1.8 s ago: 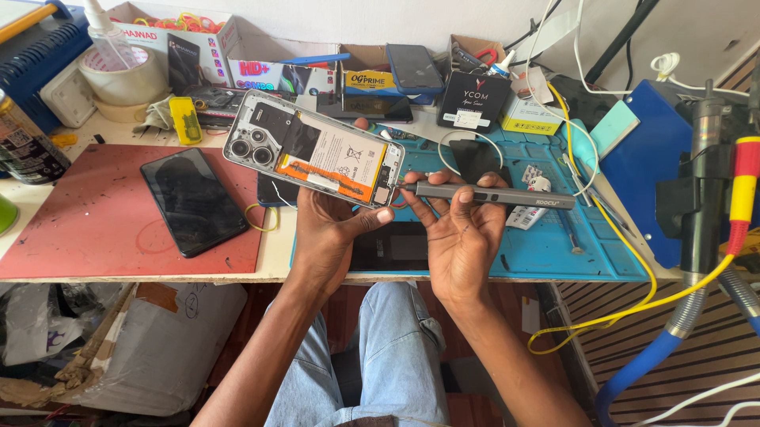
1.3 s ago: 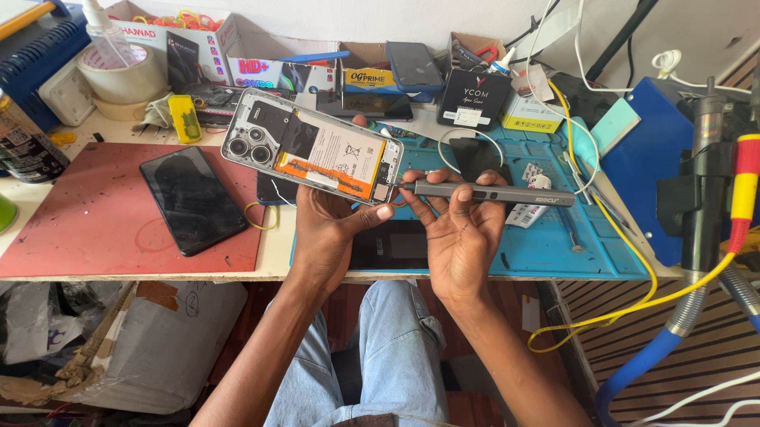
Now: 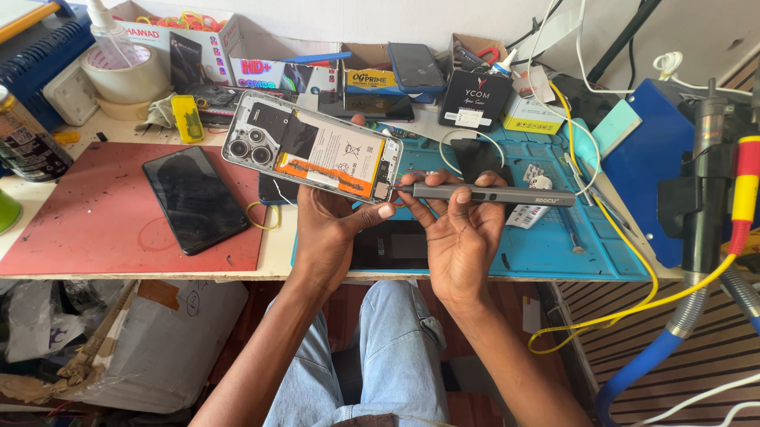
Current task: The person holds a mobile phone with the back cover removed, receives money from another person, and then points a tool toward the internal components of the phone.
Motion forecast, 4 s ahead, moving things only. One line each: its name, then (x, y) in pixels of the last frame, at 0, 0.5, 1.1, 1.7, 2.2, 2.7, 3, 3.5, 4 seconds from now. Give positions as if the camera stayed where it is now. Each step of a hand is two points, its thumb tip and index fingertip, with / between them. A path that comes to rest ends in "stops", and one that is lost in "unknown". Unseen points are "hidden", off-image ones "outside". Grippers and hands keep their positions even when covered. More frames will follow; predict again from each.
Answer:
smartphone with back cover removed: (312, 146) (310, 147) (310, 148) (307, 147) (306, 147) (300, 146) stops
left hand: (394, 212)/(358, 140) (394, 213)/(358, 140) (394, 214)/(357, 138) (392, 211)/(356, 139) (391, 211)/(353, 136) (384, 208)/(346, 145) (384, 207)/(346, 147) (384, 208)/(342, 140) (382, 208)/(345, 146)
right hand: (456, 196)/(475, 176) (457, 195)/(472, 177) (459, 194)/(473, 176) (455, 197)/(472, 176) (453, 198)/(471, 177) (454, 197)/(471, 175) (449, 199)/(465, 176) stops

